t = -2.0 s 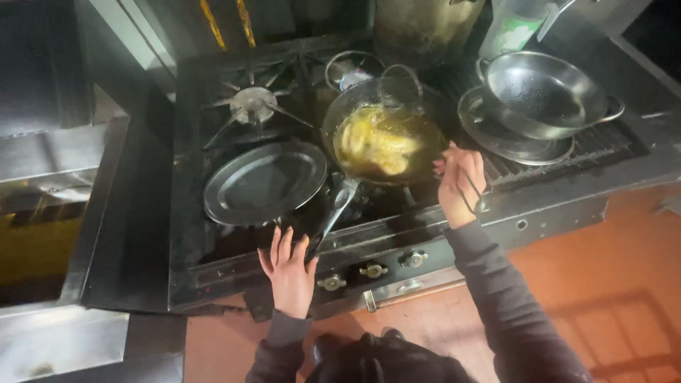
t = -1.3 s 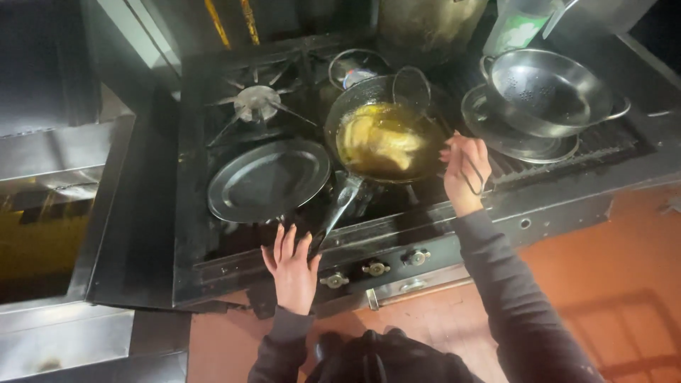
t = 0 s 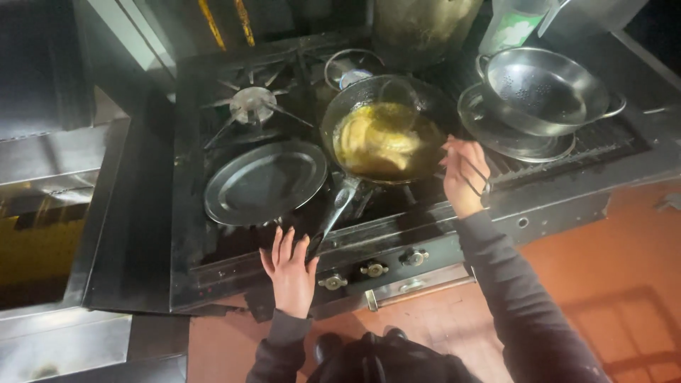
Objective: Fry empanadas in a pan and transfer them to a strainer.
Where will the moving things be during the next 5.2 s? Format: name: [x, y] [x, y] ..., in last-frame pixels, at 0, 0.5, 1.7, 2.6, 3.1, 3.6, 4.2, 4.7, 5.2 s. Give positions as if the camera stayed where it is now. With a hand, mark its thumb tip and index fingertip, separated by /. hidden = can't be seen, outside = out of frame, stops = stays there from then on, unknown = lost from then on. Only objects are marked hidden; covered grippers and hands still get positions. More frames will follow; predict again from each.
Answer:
long-handled wire skimmer: [425, 126] [425, 115] [430, 129] [440, 138] [439, 126] [436, 124] [437, 134] [444, 138] [420, 158]
right hand: [454, 147]/[447, 144] [463, 149]/[459, 144] [470, 162]/[464, 155] [474, 165]/[468, 158] [480, 160]/[474, 153] [468, 152]/[463, 146] [475, 161]/[470, 153] [492, 173]/[488, 167] [453, 196]/[445, 189]

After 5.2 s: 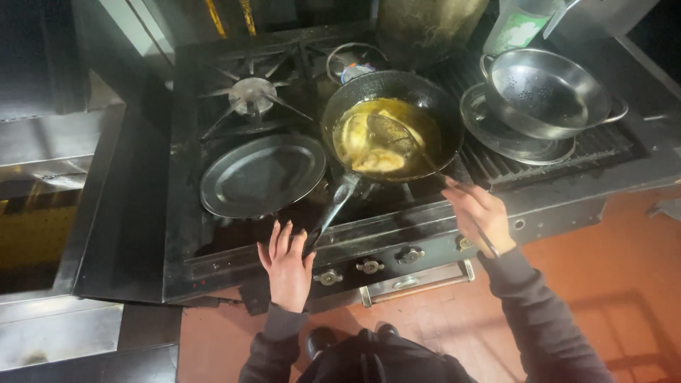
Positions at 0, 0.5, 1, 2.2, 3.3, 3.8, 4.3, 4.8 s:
long-handled wire skimmer: [422, 159] [445, 152] [452, 154] [431, 167] [439, 160] [457, 150] [449, 139] [458, 143]
golden empanada: [400, 131] [398, 118] [402, 117] [405, 118] [406, 114] [404, 117] [401, 121] [398, 123]
right hand: [454, 199]/[447, 191] [496, 191]/[492, 185] [490, 197]/[489, 189] [470, 218]/[468, 211] [477, 224]/[469, 209] [488, 215]/[482, 207] [477, 185]/[471, 180] [496, 172]/[491, 168]

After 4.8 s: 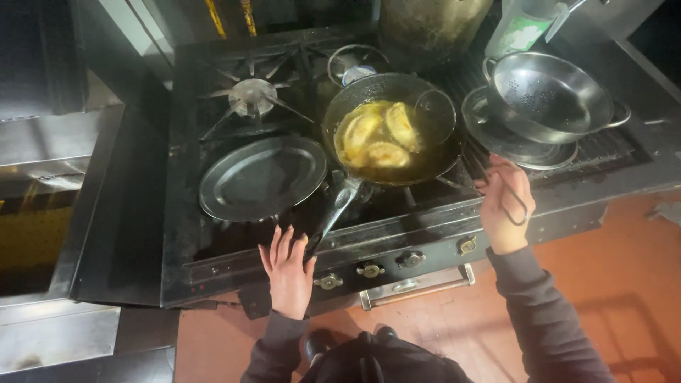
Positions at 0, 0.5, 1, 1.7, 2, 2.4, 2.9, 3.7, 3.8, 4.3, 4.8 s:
long-handled wire skimmer: [460, 145] [465, 147] [450, 153] [430, 146] [434, 151] [461, 156] [460, 157] [453, 152] [454, 150] [453, 153] [451, 157]
right hand: [498, 174]/[493, 170] [487, 178]/[486, 173] [477, 187]/[476, 179] [436, 178]/[428, 170] [456, 197]/[443, 186] [490, 191]/[489, 189] [489, 189]/[485, 187] [469, 195]/[464, 196] [473, 192]/[469, 187] [484, 201]/[477, 191] [495, 198]/[488, 189]

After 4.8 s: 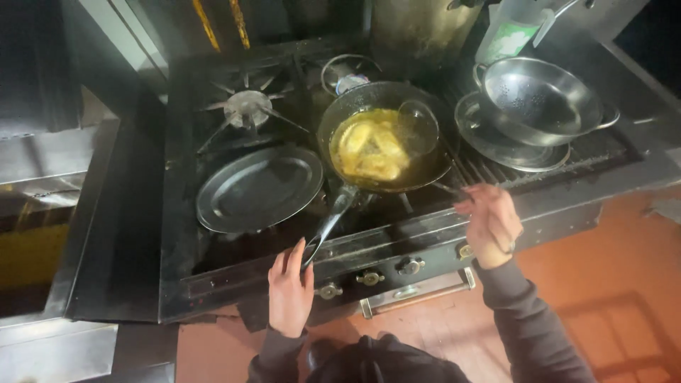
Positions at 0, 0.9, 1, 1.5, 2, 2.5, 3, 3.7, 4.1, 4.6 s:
long-handled wire skimmer: [445, 162] [446, 153] [444, 153] [445, 150] [444, 147] [413, 165] [426, 155] [389, 169] [403, 169] [405, 147]
golden empanada: [354, 138] [354, 138] [354, 138] [354, 138] [354, 138] [354, 138] [354, 138] [357, 146] [367, 160] [364, 156]
browned golden empanada: [376, 167] [376, 167] [376, 167] [376, 167] [376, 167] [376, 167] [376, 167] [376, 167] [389, 170] [389, 165]
right hand: [489, 201]/[482, 193] [482, 196]/[478, 185] [468, 193]/[462, 184] [472, 190]/[467, 190] [482, 193]/[472, 183] [449, 216]/[448, 206] [445, 199]/[441, 198] [408, 217]/[405, 204] [429, 201]/[424, 192] [433, 167]/[426, 158]

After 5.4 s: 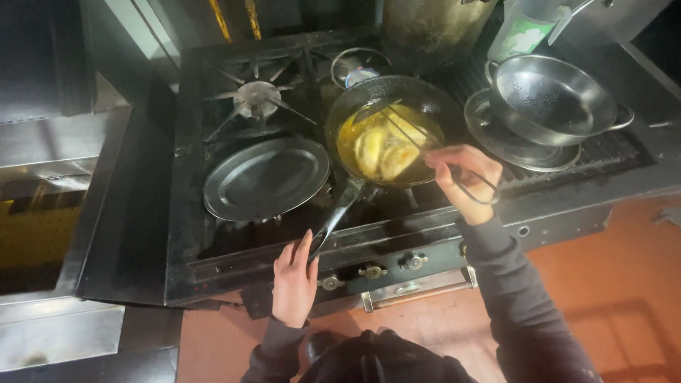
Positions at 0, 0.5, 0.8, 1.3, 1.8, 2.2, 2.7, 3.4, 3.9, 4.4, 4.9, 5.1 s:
long-handled wire skimmer: [413, 135] [415, 158] [415, 161] [412, 162] [410, 163] [415, 169] [419, 178] [408, 189] [416, 191] stops
right hand: [437, 164]/[433, 159] [438, 189]/[436, 185] [436, 195]/[433, 193] [434, 196]/[432, 195] [432, 200]/[430, 197] [440, 209]/[439, 204] [445, 227]/[444, 221] [436, 252]/[450, 224] [457, 258]/[454, 230] [451, 248]/[458, 223] [471, 238]/[466, 226] [442, 243]/[458, 227]

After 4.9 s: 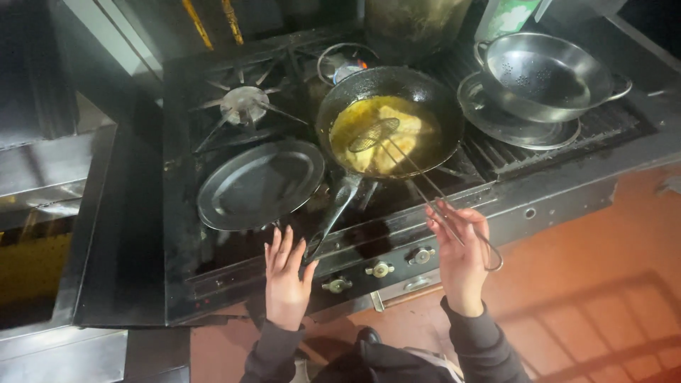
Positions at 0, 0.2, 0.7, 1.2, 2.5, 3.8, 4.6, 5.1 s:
long-handled wire skimmer: [412, 174] [410, 178] [394, 185] [390, 179] [408, 116] [407, 125] [426, 137] [484, 158]
golden empanada: [361, 155] [361, 155] [361, 155] [356, 155] [359, 147] [361, 147] [367, 149] [377, 147]
right hand: [468, 225]/[462, 213] [440, 232]/[454, 215] [426, 285]/[435, 221] [415, 227]/[401, 205] [462, 157]/[448, 130] [484, 156]/[458, 137] [490, 167]/[487, 137] [567, 195]/[563, 161]

